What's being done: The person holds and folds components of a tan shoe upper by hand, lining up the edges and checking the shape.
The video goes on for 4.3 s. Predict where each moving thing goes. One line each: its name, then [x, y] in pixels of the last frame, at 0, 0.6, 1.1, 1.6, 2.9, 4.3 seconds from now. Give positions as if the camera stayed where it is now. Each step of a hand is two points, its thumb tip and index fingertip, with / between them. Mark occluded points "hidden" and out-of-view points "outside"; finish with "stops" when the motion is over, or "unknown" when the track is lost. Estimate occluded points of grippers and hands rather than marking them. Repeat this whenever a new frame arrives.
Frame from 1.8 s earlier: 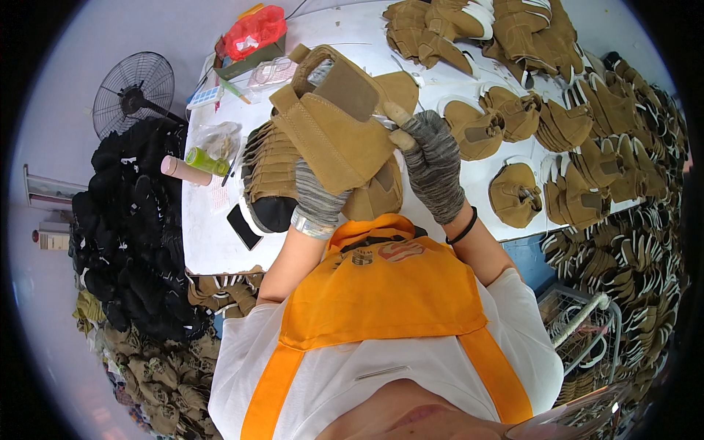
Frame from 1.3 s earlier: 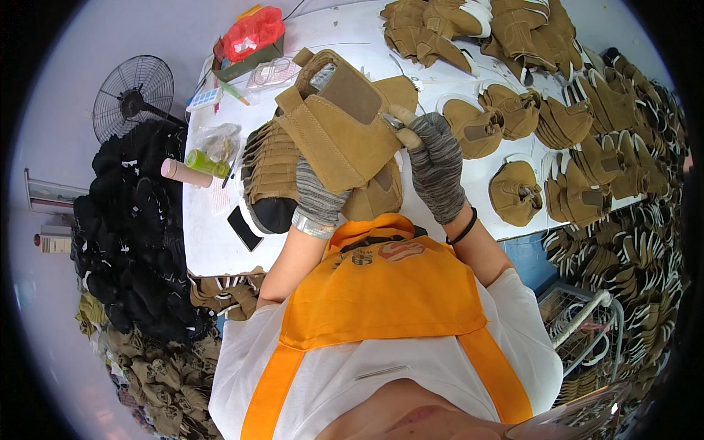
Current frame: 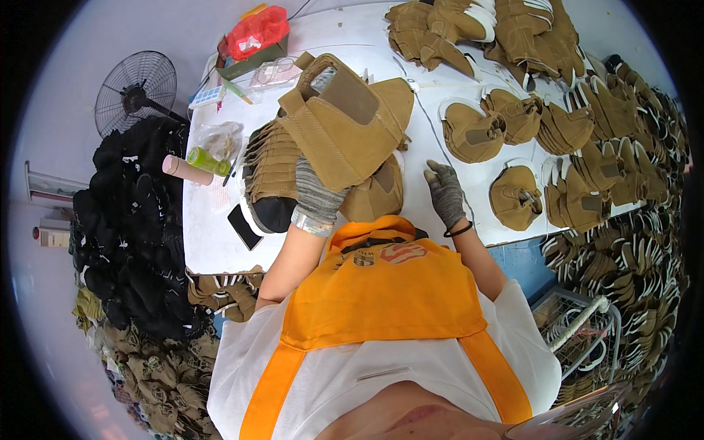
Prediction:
tan shoe upper: [341, 123] [359, 136] [355, 121] [364, 179] [369, 179] [361, 193]
tan shoe upper: [395, 99] [395, 99] [395, 99] [395, 99] [395, 99] [360, 84]
left hand: [352, 159]/[347, 144] [319, 148]/[337, 132] [310, 141]/[323, 132] [322, 180]/[331, 176] [376, 183]/[361, 152] [348, 119]/[356, 97]
right hand: [428, 175]/[431, 164] [413, 121]/[393, 121] [407, 121]/[393, 118] [397, 166]/[392, 174] [374, 154]/[368, 152] [408, 109]/[416, 98]

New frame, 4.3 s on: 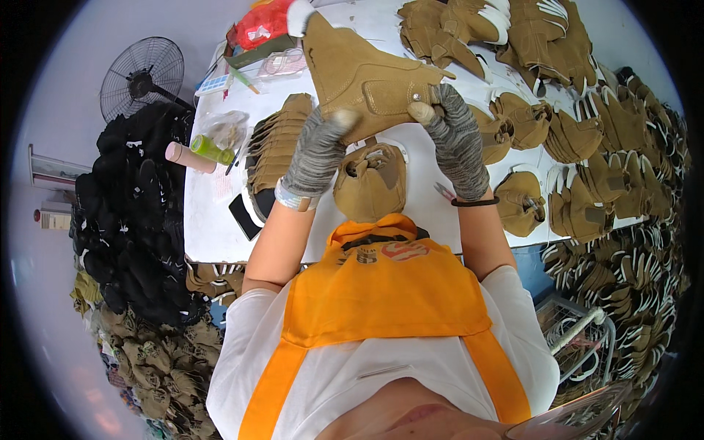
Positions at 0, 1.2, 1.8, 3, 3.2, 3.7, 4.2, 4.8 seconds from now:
tan shoe upper: [366, 84] [376, 106] [386, 101] [343, 107] [357, 125] [364, 133] [319, 98] [320, 99]
left hand: [354, 117]/[363, 94] [313, 107]/[354, 105] [345, 118]/[352, 110] [317, 161]/[328, 117] [316, 144]/[342, 117] [314, 132]/[342, 114] [285, 138]/[292, 103] [275, 126]/[297, 104]
right hand: [415, 110]/[424, 99] [420, 145]/[427, 122] [424, 144]/[432, 128] [412, 171]/[417, 147] [432, 152]/[429, 137] [427, 129]/[417, 126] [397, 155]/[381, 159] [378, 183]/[375, 168]

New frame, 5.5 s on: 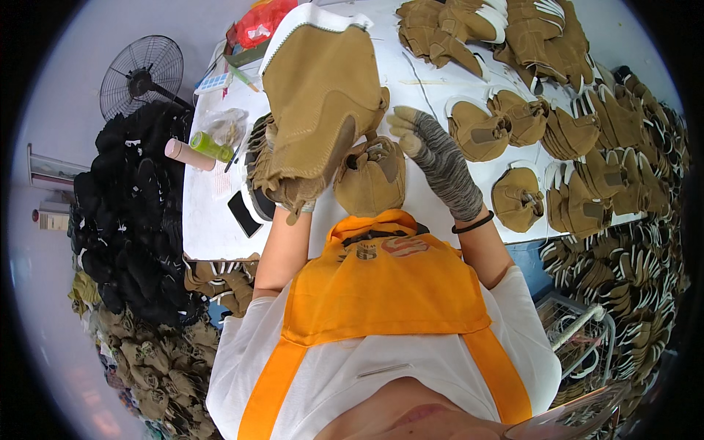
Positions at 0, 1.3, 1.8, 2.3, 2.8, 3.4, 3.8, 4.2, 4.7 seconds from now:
tan shoe upper: [319, 110] [350, 130] [344, 128] [336, 122] [385, 129] [400, 104] [391, 113] [386, 112] [383, 115]
right hand: [403, 140]/[394, 118] [413, 134]/[395, 120] [392, 158]/[390, 100] [391, 156]/[405, 118] [427, 118]/[433, 85] [448, 111]/[467, 88] [453, 130]/[453, 124] [449, 132]/[443, 128] [445, 141]/[443, 137]

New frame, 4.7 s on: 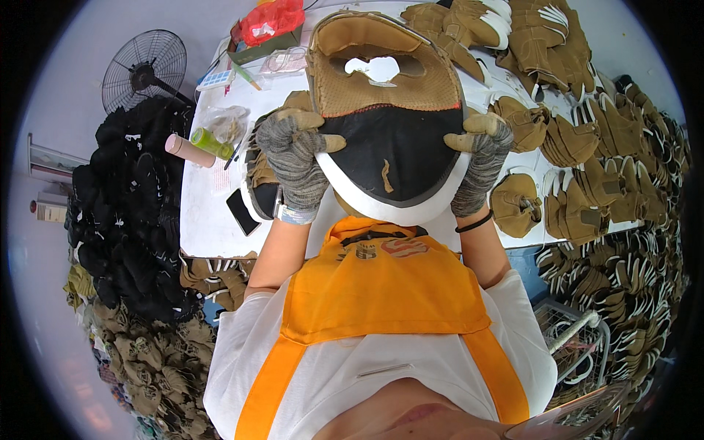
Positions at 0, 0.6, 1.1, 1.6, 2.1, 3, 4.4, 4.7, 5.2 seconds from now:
tan shoe upper: [387, 117] [407, 114] [437, 126] [445, 132] [454, 133] [369, 119] [372, 158] [366, 161] [370, 156]
left hand: [341, 148]/[338, 139] [353, 128]/[343, 117] [382, 134]/[383, 121] [397, 149]/[402, 147] [402, 162]/[410, 142] [322, 89]/[336, 93] [373, 140]/[370, 119] [375, 172]/[370, 146] [371, 167]/[359, 140]
right hand: [447, 145]/[446, 141] [462, 139]/[471, 139] [491, 145]/[492, 144] [494, 153]/[504, 148] [505, 150]/[509, 145] [423, 104]/[410, 96] [391, 126]/[384, 117] [380, 147]/[371, 141] [390, 98]/[389, 89]

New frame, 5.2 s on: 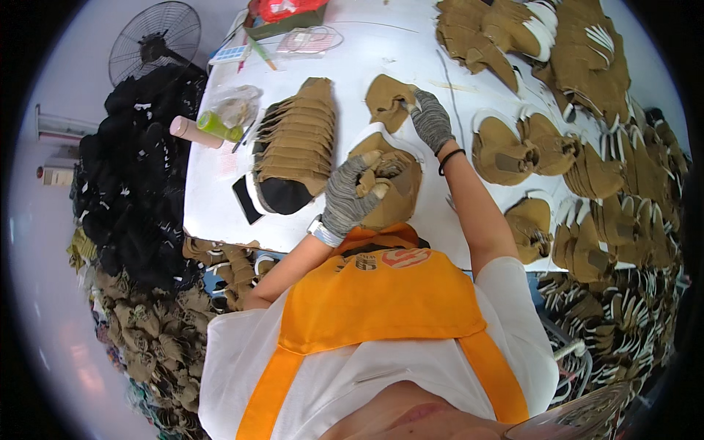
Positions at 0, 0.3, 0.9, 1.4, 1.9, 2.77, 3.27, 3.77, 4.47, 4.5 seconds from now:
tan shoe upper: [385, 179] [386, 175] [384, 249] stops
tan shoe upper: [391, 101] [393, 95] [394, 116] [314, 119] [329, 110] [317, 88] [303, 91] [352, 101] [360, 113] [360, 113]
small pink thread snips: [458, 215] [458, 215] [458, 215] [458, 215] [458, 215] [458, 215] [450, 204] [448, 208] [440, 222] [440, 221]
left hand: [385, 188]/[376, 157] [386, 195]/[376, 160] [378, 162]/[394, 107] [319, 176]/[331, 117] [282, 136]/[317, 100] [281, 127]/[306, 96] [270, 146]/[282, 98] [305, 130]/[326, 98] [314, 134]/[342, 107] [314, 135]/[342, 107]
right hand: [416, 103]/[417, 92] [408, 74]/[407, 73] [507, 101]/[485, 74] [452, 154]/[434, 136] [426, 217]/[400, 186] [481, 173]/[463, 161] [456, 207]/[456, 202] [482, 206]/[474, 156] [444, 218]/[446, 188] [444, 217]/[445, 187]

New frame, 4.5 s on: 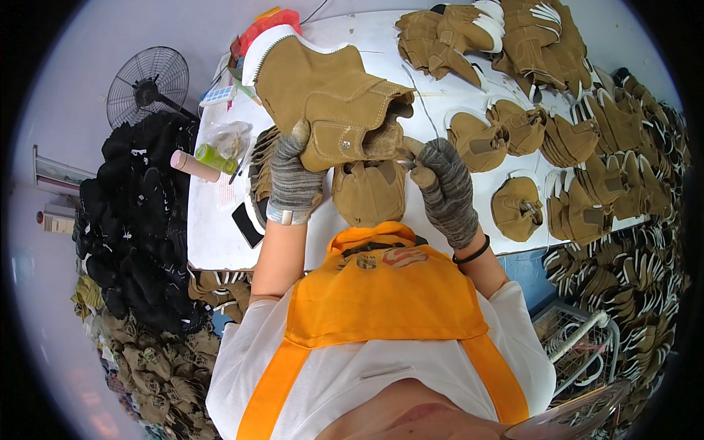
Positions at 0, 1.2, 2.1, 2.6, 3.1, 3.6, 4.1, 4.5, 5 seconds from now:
tan shoe upper: [330, 102] [325, 106] [340, 108] [357, 122] [371, 127] [379, 118] [384, 122] [354, 115] [333, 127]
small pink thread snips: [407, 165] [440, 132] hidden hidden hidden [435, 192] hidden hidden hidden
left hand: [297, 124]/[317, 105] [297, 120]/[320, 105] [321, 142]/[329, 113] [332, 143]/[352, 128] [288, 132]/[358, 120] [286, 134]/[362, 121] [288, 135]/[370, 127] [322, 137]/[344, 118] [288, 138]/[327, 117]
right hand: [414, 169]/[409, 146] [441, 148]/[437, 133] [421, 139]/[412, 115] [409, 156]/[406, 140] [419, 156]/[412, 137] [433, 154]/[431, 133] [428, 159]/[425, 137] [419, 164]/[425, 136] [385, 199]/[399, 147]

